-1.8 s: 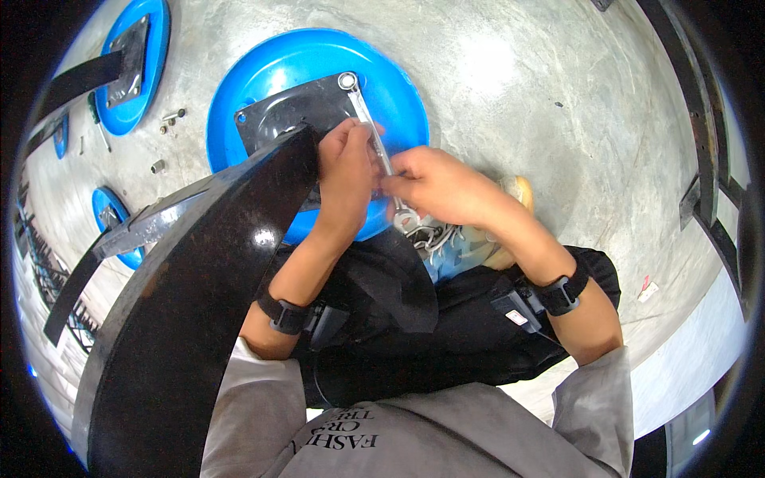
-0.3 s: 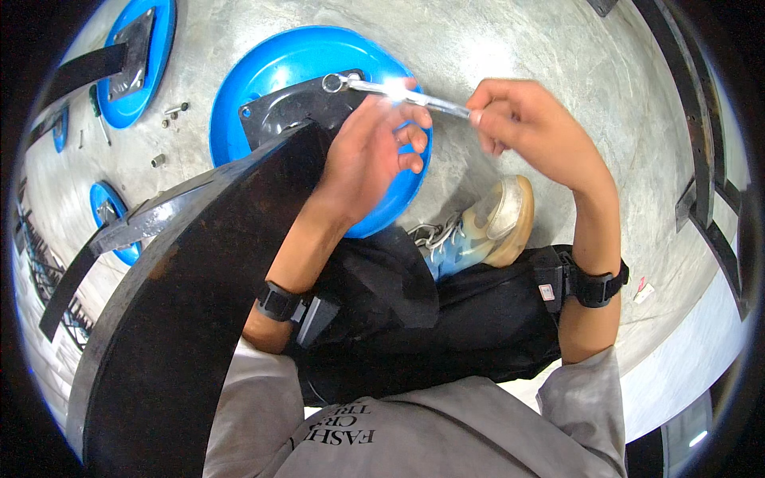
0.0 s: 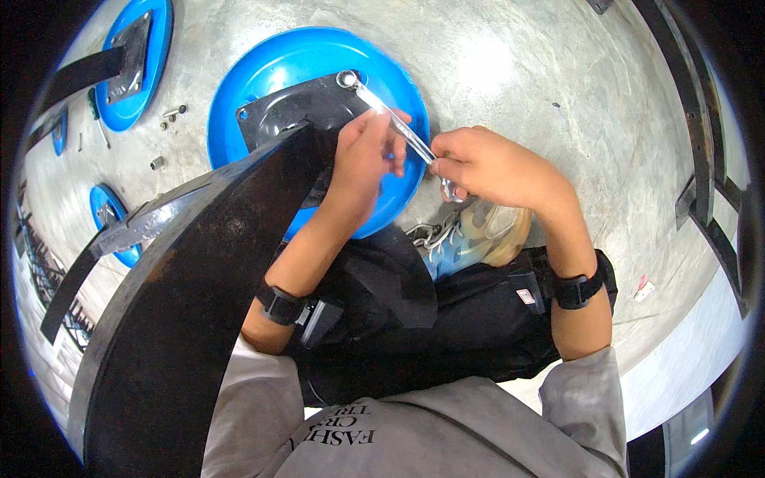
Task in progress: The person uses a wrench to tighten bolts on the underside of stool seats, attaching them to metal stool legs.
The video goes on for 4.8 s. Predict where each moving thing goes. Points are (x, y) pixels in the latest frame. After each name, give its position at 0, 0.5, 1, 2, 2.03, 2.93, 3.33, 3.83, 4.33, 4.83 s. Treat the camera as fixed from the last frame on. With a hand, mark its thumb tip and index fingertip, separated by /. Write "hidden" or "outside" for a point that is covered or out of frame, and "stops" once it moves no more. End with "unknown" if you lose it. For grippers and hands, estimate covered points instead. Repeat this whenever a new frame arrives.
silver wrench: (402, 128) (392, 139) (413, 119) (393, 134) (393, 135) (416, 117) (437, 60) (435, 63) (418, 114) (402, 134)
left hand: (387, 112)/(410, 120) (380, 118)/(400, 132) (387, 120)/(407, 139) (372, 110)/(396, 126) (372, 110)/(395, 127) (389, 117)/(401, 131) (394, 111)/(409, 107) (388, 100)/(413, 80) (392, 103)/(427, 102) (388, 112)/(415, 135)
right hand: (439, 168)/(448, 175) (419, 184)/(437, 192) (452, 152)/(457, 163) (433, 184)/(438, 192) (432, 184)/(438, 192) (456, 161)/(464, 166) (494, 46)/(479, 43) (498, 50)/(486, 47) (481, 159)/(486, 172) (441, 189)/(455, 201)

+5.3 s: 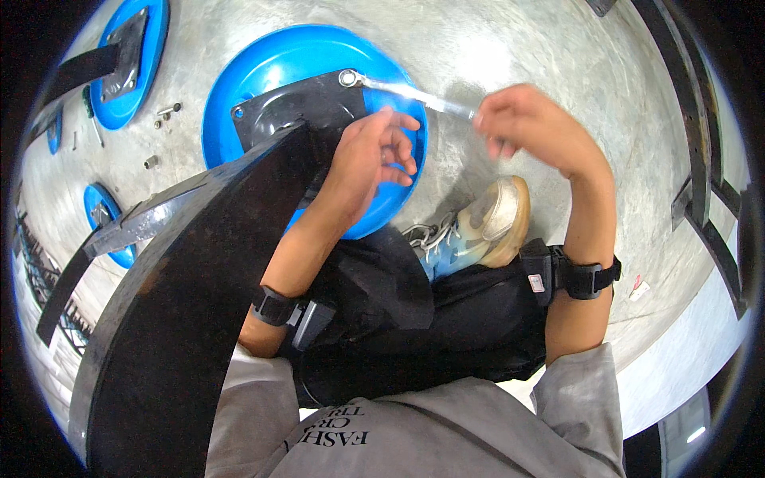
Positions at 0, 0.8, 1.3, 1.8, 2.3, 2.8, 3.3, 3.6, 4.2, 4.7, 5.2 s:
silver wrench: (426, 98) (433, 67) (397, 131) (402, 131) (438, 65) (436, 55) (401, 96) (390, 129) (397, 139) (436, 83) (431, 52)
left hand: (390, 110)/(417, 131) (395, 108)/(423, 114) (382, 110)/(417, 123) (390, 115)/(417, 132) (400, 117)/(422, 129) (399, 113)/(421, 109) (385, 97)/(422, 93) (371, 101)/(419, 110) (381, 113)/(418, 124) (386, 109)/(417, 121) (392, 108)/(419, 115)
right hand: (493, 104)/(488, 110) (526, 35)/(499, 34) (439, 193)/(445, 201) (442, 185)/(453, 195) (490, 71)/(491, 69) (504, 37)/(485, 39) (490, 78)/(474, 72) (439, 182)/(437, 169) (433, 190)/(439, 195) (485, 114)/(484, 113) (514, 38)/(492, 35)

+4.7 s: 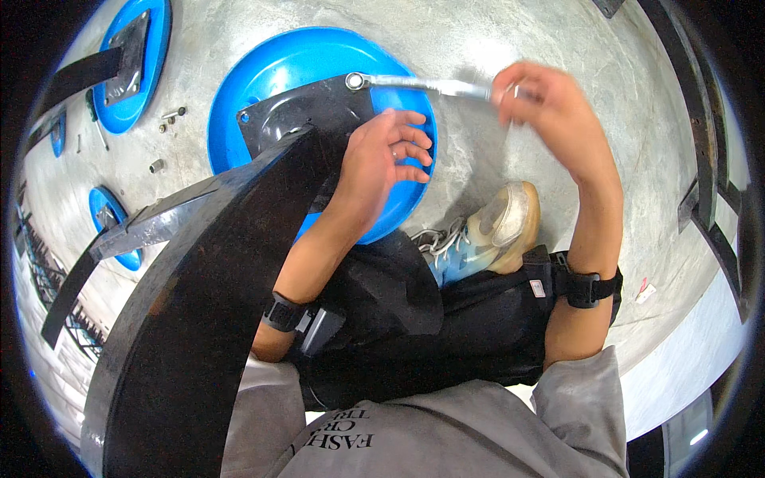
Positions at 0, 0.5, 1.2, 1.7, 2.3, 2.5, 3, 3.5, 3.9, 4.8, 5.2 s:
silver wrench: (442, 86) (437, 55) (433, 50) (385, 7) (302, 89) (366, 83) (594, 302) (558, 303) (562, 295) (613, 257) (629, 268)
small silver bolt: (355, 81) (352, 81) (349, 76) (364, 69) (339, 112) (317, 155) hidden hidden hidden hidden hidden
left hand: (392, 112)/(423, 124) (398, 112)/(426, 118) (447, 153)/(450, 159) (420, 349)/(427, 327) (333, 340)/(336, 323) (357, 321)/(358, 302) (353, 80)/(346, 68) (365, 82)/(344, 58) (401, 80)/(403, 75) (200, 363)/(195, 354) (237, 276)/(229, 271)
right hand: (493, 118)/(491, 116) (521, 40)/(499, 36) (514, 34)/(495, 33) outside (227, 83)/(226, 61) (417, 35)/(389, 13) (637, 344)/(635, 331) (606, 328)/(602, 321) (611, 328)/(606, 316) (646, 304)/(641, 289) (656, 314)/(651, 298)

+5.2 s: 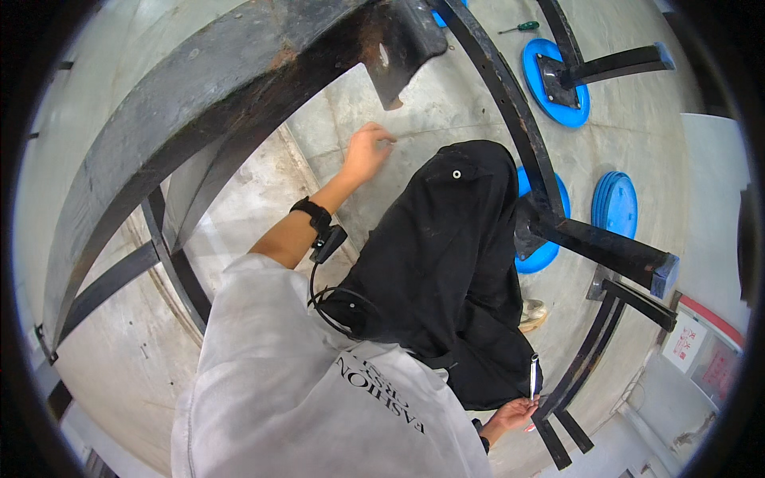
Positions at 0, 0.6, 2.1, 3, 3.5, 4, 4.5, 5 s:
silver wrench: (533, 380) (535, 391) (534, 369) (538, 250) (579, 271) (614, 290) (603, 263) (608, 253)
black metal stool leg frame: (509, 96) (509, 96) (509, 96) (498, 98) (493, 98) (480, 105) stops
round blue stool seat: (534, 221) (534, 221) (534, 221) (530, 223) (588, 289) (631, 244) (624, 230) (628, 222)
round blue stool seat: (445, 7) (445, 7) (445, 7) (434, 8) (418, 3) outside (439, 7) (441, 7)
left hand: (390, 148)/(393, 139) (419, 159)/(423, 154) (553, 237)/(581, 200) (579, 243)/(586, 234) (570, 245)/(586, 225) (555, 248)/(556, 233) (552, 246)/(575, 223) (552, 245)/(575, 223)
right hand: (537, 408)/(539, 398) (541, 416)/(543, 407) (511, 380)/(516, 372) (527, 255)/(526, 256) (574, 313)/(571, 315) (606, 279)/(602, 278) (607, 250)/(597, 253) (611, 241)/(599, 244)

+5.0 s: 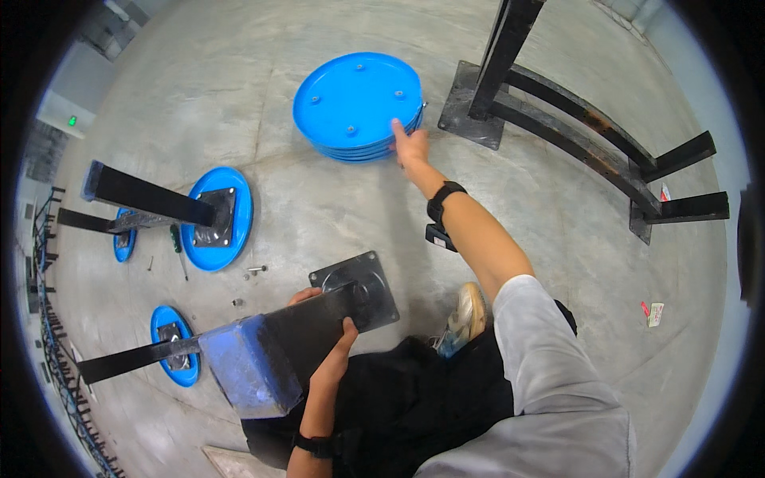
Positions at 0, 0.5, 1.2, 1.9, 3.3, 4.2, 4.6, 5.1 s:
silver wrench: (417, 119) (455, 146) (569, 253) (517, 168) (636, 329) (522, 232) (500, 266) (373, 321)
black metal stool leg frame: (239, 335) (238, 342) (250, 325) (266, 333) (494, 258) (494, 230) (479, 225) (464, 225)
round blue stool seat: (176, 345) (165, 390) (176, 376) (174, 372) (359, 304) (359, 293) (350, 283) (347, 264)
left hand: (349, 324)/(316, 296) (348, 308)/(336, 304) (160, 318)/(163, 347) (108, 346)/(114, 355) (327, 247)/(304, 229) (303, 252)/(279, 237) (307, 256)/(265, 224) (287, 319)/(291, 310)
right hand: (396, 121)/(406, 135) (483, 249)/(500, 260) (535, 264)/(549, 238) (428, 288)/(473, 218) (653, 321)/(650, 307) (504, 224)/(505, 226) (491, 248)/(476, 250) (372, 320)/(374, 321)

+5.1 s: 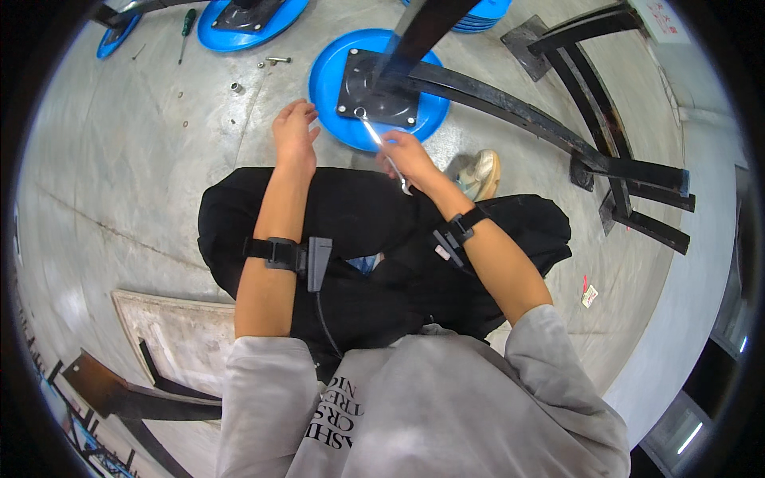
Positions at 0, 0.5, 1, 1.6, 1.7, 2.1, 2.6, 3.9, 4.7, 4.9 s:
silver wrench: (384, 148) (354, 147) (350, 145) (356, 147) (354, 148) (354, 148) (355, 149) (349, 150) stops
left hand: (302, 108)/(302, 107) (314, 109)/(311, 107) (328, 119)/(306, 114) (344, 109)/(314, 114) stops
right hand: (385, 145)/(383, 149) (351, 139)/(347, 148) (353, 167)/(358, 155) (359, 178)/(351, 153) (361, 181)/(351, 153) (369, 189)/(364, 148) (374, 190)/(384, 160) (363, 191)/(384, 151) (368, 190)/(380, 157) (365, 190)/(377, 156)

